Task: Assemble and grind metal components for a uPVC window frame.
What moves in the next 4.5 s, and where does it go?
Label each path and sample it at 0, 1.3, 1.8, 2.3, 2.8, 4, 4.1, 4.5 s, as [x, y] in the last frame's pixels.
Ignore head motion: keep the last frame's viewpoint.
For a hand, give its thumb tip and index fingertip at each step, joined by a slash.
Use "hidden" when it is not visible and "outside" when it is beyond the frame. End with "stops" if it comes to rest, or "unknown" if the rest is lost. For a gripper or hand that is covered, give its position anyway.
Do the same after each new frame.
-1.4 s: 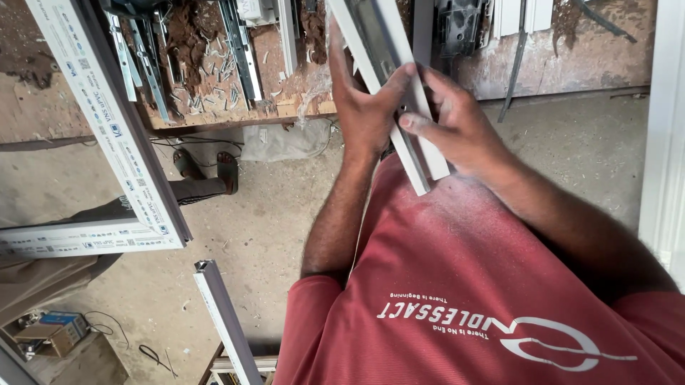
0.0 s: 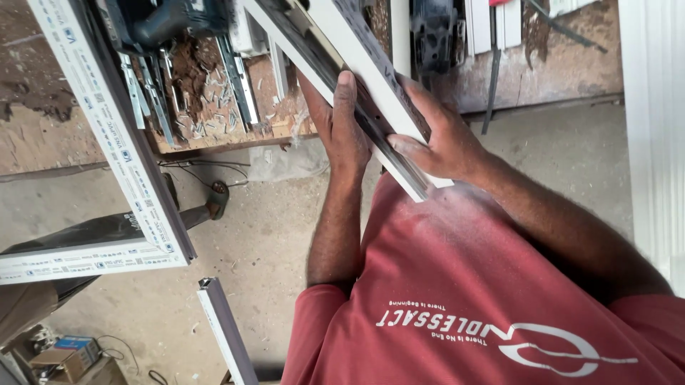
white uPVC profile with blue lock case: [326, 59] [343, 36] [207, 94] [275, 131] [303, 166] [318, 187] [319, 185] [322, 178]
left hand: [343, 82]/[305, 50] [366, 70]/[338, 37] [324, 137]/[338, 62] [341, 144]/[321, 76] [360, 184]/[326, 114] [359, 189]/[339, 129] [364, 188]/[343, 132] [378, 176]/[347, 128]

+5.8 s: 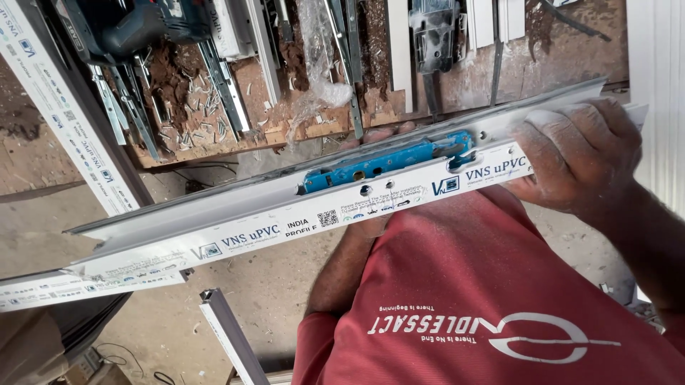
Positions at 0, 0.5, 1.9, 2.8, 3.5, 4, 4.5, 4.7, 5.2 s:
white uPVC profile with blue lock case: [353, 192] [353, 182] [359, 197] [353, 203] [350, 199] [343, 205] stops
left hand: [379, 190]/[357, 146] [390, 189]/[374, 137] [382, 200]/[358, 150] [364, 192]/[345, 152] [367, 203]/[339, 155] [359, 203]/[329, 160] [357, 204]/[332, 164] [356, 208]/[332, 166] [343, 200]/[330, 165]
right hand: [481, 172]/[522, 128] [503, 166]/[530, 130] [498, 165]/[520, 121] [485, 169]/[503, 129] [481, 168]/[493, 132] [472, 168]/[483, 134] [476, 172]/[487, 135] [470, 171]/[482, 135] [473, 158]/[477, 134]

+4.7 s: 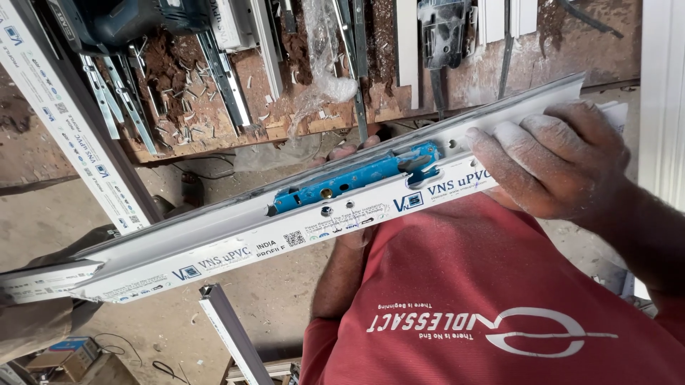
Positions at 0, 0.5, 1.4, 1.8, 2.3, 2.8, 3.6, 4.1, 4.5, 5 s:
white uPVC profile with blue lock case: [334, 206] [333, 207] [337, 214] [332, 217] [329, 223] [326, 187] [319, 173] [306, 173] [306, 188] [310, 221]
left hand: [347, 204]/[323, 161] [335, 196]/[322, 160] [339, 205]/[326, 163] [326, 215]/[317, 178] [352, 213]/[342, 169] [380, 192]/[381, 183] [356, 182]/[363, 168] [344, 183]/[347, 166] [343, 188]/[341, 166] [318, 212]/[306, 165]
right hand: [464, 170]/[477, 133] [467, 156]/[472, 132] [455, 174]/[453, 144] [458, 182]/[467, 143] [465, 177]/[474, 138] [457, 162]/[468, 111] [460, 154]/[456, 102] [458, 154]/[446, 104] [461, 170]/[456, 106] unknown

